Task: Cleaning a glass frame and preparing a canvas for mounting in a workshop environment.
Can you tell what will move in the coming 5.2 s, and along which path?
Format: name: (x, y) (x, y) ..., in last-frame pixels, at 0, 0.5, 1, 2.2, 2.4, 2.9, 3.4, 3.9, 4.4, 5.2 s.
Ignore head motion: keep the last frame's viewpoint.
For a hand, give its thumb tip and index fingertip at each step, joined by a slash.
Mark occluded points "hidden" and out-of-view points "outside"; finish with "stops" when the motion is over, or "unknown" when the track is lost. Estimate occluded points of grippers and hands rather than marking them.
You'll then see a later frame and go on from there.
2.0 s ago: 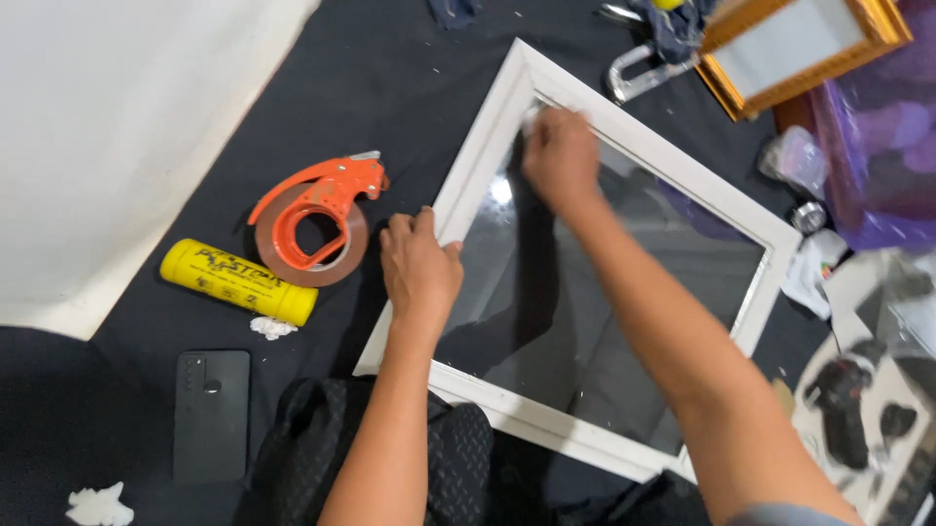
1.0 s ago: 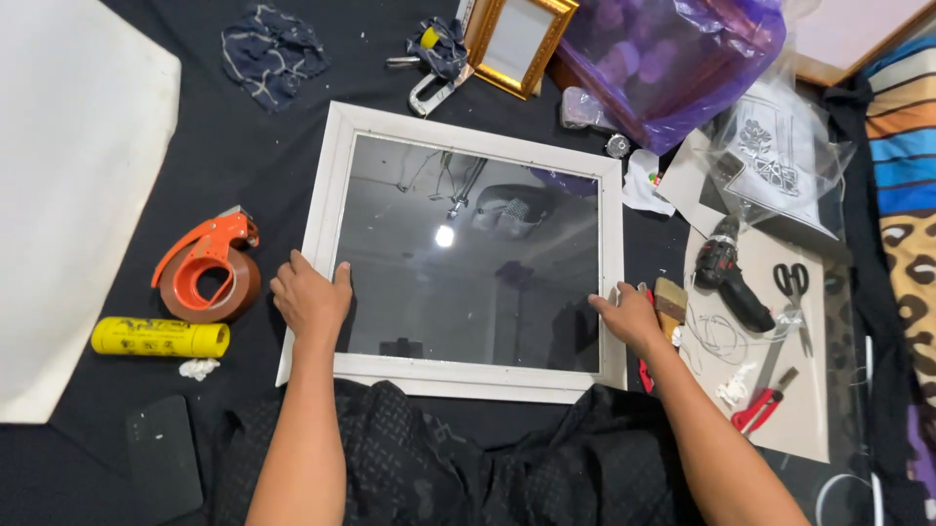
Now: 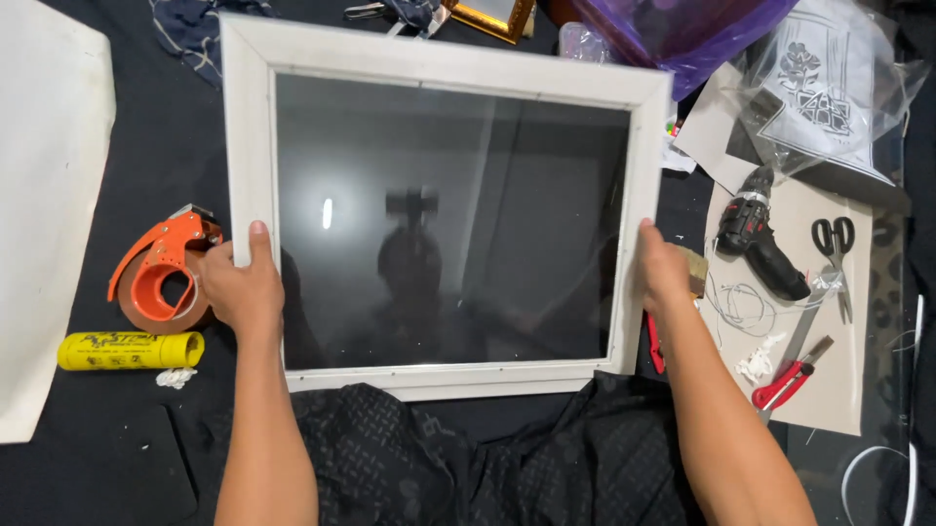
white picture frame with glass: (446, 222) (457, 169) (448, 183) (440, 189) (445, 185) (473, 171) (496, 169) (461, 180) (475, 203) (455, 181)
left hand: (256, 225)/(244, 247) (168, 255)/(165, 256) (256, 261)/(168, 256) (255, 263)/(176, 258) (252, 263)/(173, 261) (282, 250)/(186, 246) (281, 255)/(187, 253) (265, 259)/(177, 260) (262, 264)/(179, 260) (266, 271)/(180, 275)
right hand: (641, 224)/(648, 247) (767, 207)/(737, 204) (763, 238)/(730, 248) (558, 290)/(578, 324) (570, 286)/(590, 326) (379, 292)/(397, 287) (224, 283)/(251, 312) (667, 332)/(649, 327) (633, 298)/(651, 306) (792, 249)/(768, 256)

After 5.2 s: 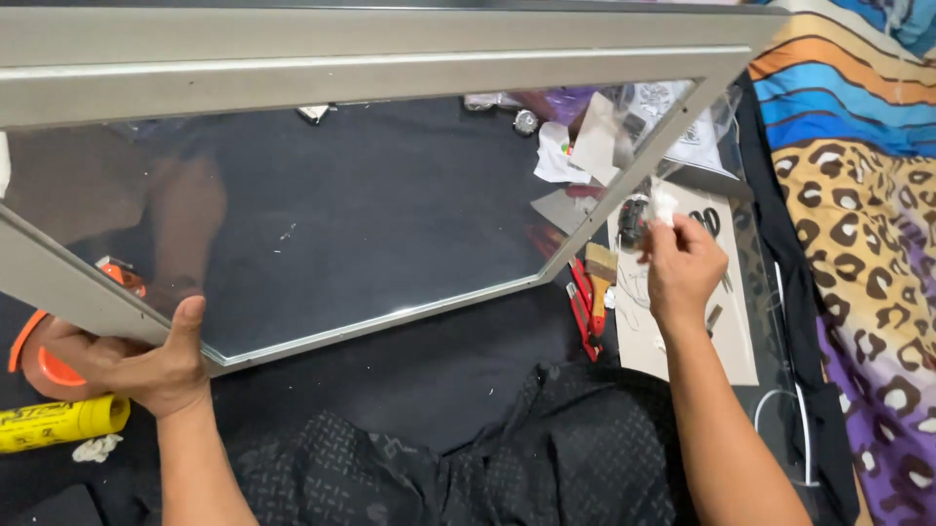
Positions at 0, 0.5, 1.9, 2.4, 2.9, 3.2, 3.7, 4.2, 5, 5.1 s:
white picture frame with glass: (380, 205) (406, 183) (390, 175) (402, 175) (402, 195) (390, 186) (403, 219) (411, 205) (403, 240) (404, 240)
crumpled white tissue: (663, 202) (313, 261) (244, 347) (540, 268) (299, 247) (635, 213) hidden hidden hidden hidden
left hand: (199, 298)/(103, 312) (234, 287)/(111, 301) (143, 316)/(97, 295) (177, 302)/(105, 298) (144, 339)/(108, 300) (132, 336)/(104, 311) (166, 306)/(135, 324) (172, 299)/(144, 310) (128, 361)/(59, 367) (114, 362)/(19, 361)
right hand: (660, 224)/(644, 232) (341, 277)/(335, 285) (257, 361)/(268, 360) (546, 279)/(544, 280) (308, 271)/(304, 293) (644, 233)/(646, 232) (579, 235)/(597, 215) (569, 228)/(598, 207) (573, 241)/(600, 235) (573, 243)/(601, 240)

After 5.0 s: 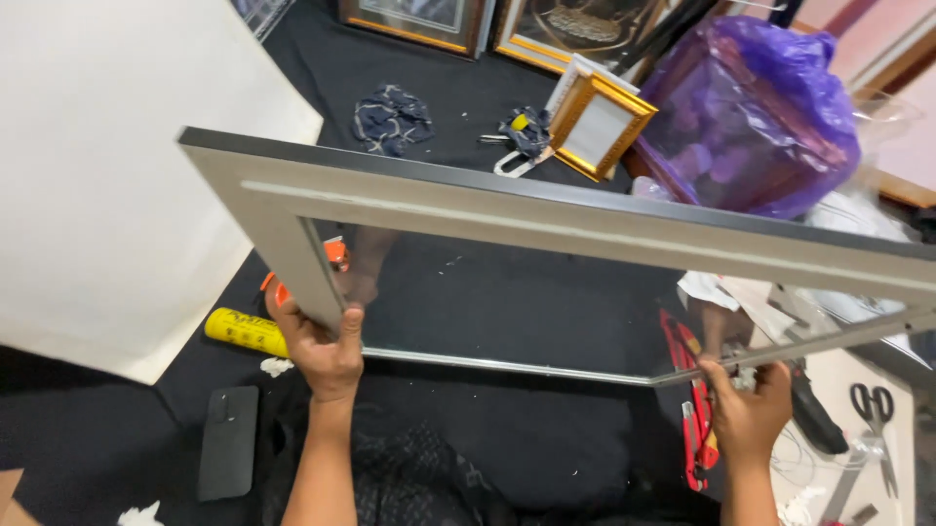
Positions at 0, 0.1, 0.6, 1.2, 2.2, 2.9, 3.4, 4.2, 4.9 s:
white picture frame with glass: (548, 300) (551, 299) (545, 268) (503, 313) (494, 298) stops
bunch of paintbrush and red cutters: (699, 435) (699, 435) (699, 435) (699, 435) (699, 435) (681, 408) (725, 461) outside outside
twisted white tissue scrap: (799, 508) (799, 508) (799, 508) (799, 508) (799, 508) (799, 508) (799, 508) (799, 508) (766, 480)
left hand: (356, 310)/(316, 298) (353, 306)/(305, 285) (385, 253)/(346, 256) (400, 260)/(371, 275) (422, 272)/(381, 258) (658, 445)/(650, 417) (695, 482)/(706, 457) (721, 479)/(727, 442) (770, 475)/(756, 468)
right hand: (709, 357)/(740, 361) (709, 359)/(740, 366) (698, 348)/(729, 349) (633, 347)/(663, 352) (655, 342)/(678, 341) (689, 440)/(714, 435) (726, 480)/(732, 485) outside (785, 486)/(786, 482)

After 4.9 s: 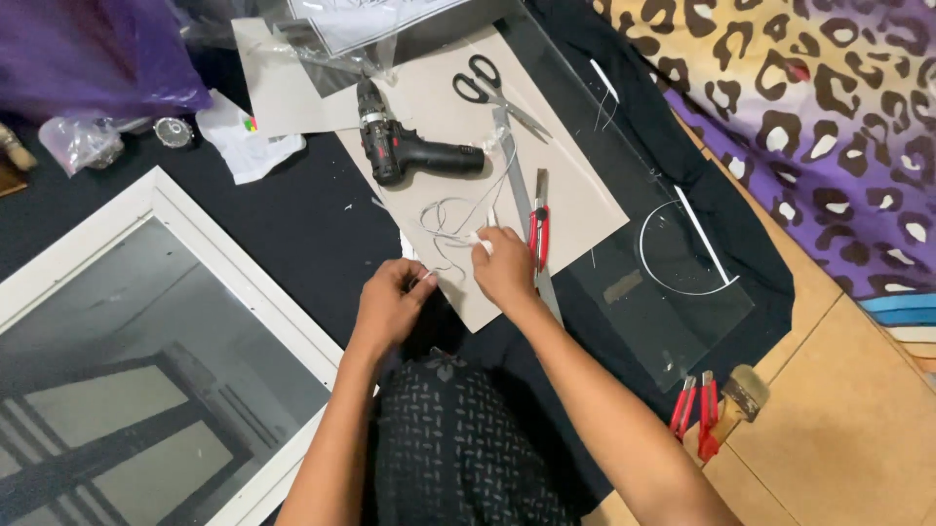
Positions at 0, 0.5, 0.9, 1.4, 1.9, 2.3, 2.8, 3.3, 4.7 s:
red utility knife: (538, 228) (538, 228) (538, 228) (530, 243) (682, 436) (672, 494) stops
white string: (446, 226) (585, 300) (554, 297) (584, 327) (626, 334) (645, 377) (650, 342) stops
twisted white tissue scrap: (487, 234) (762, 445) (611, 432) stops
left hand: (435, 280)/(426, 283) (682, 479)/(698, 451) (579, 423)/(560, 422) (565, 424)/(540, 385) (622, 392)/(621, 332) (600, 388)/(588, 375) (604, 320)/(558, 284) (517, 257)/(449, 288) (505, 235)/(436, 240)
right hand: (478, 246)/(480, 238) (769, 451)/(746, 435) (577, 259)/(577, 261) (526, 249)/(543, 250) (695, 418)/(708, 423) (705, 435)/(718, 443) (547, 236)/(581, 230) (562, 262)/(571, 270) (574, 265)/(594, 273)

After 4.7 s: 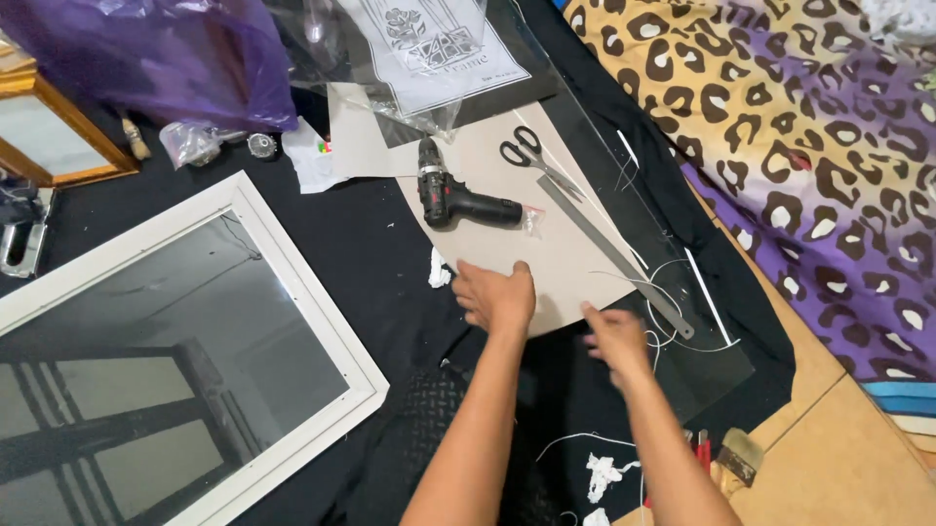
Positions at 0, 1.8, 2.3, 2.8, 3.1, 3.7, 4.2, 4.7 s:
beige cardboard sheet: (519, 226) hidden hidden outside (445, 49) stops
black cordless drill: (452, 199) (404, 256) (414, 261) stops
steel ruler: (614, 256) (614, 256) (614, 256) (614, 256) (614, 256) (790, 265) (790, 334) (790, 334)
small plastic bag of screws: (532, 221) (532, 221) (532, 221) (532, 221) (532, 221) (532, 221) (608, 325) (582, 381)
left hand: (521, 266)/(461, 264) (399, 255)/(387, 282) (454, 333)/(379, 280) (453, 334)/(383, 278) (454, 334)/(380, 279) (456, 335)/(382, 281) (458, 334)/(384, 280) (449, 331)/(375, 283)

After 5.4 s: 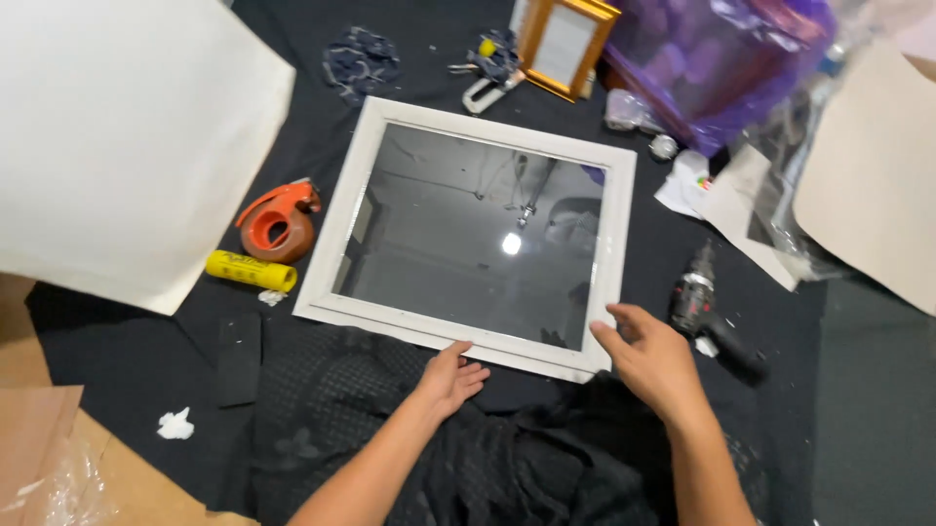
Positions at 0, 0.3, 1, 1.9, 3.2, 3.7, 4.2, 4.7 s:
large white canvas: (124, 139) (124, 139) (35, 155) (19, 140) hidden (18, 525) (219, 415) (454, 438)
left hand: (474, 341)/(468, 361) (469, 333)/(462, 356) (128, 243)/(68, 272) outside unknown
right hand: (597, 324)/(610, 309) (565, 315)/(591, 305) (561, 308)/(582, 310) (577, 311)/(593, 311) (302, 322)/(305, 318) (275, 441)/(261, 425) (532, 374)/(526, 363) (686, 426)/(679, 415)

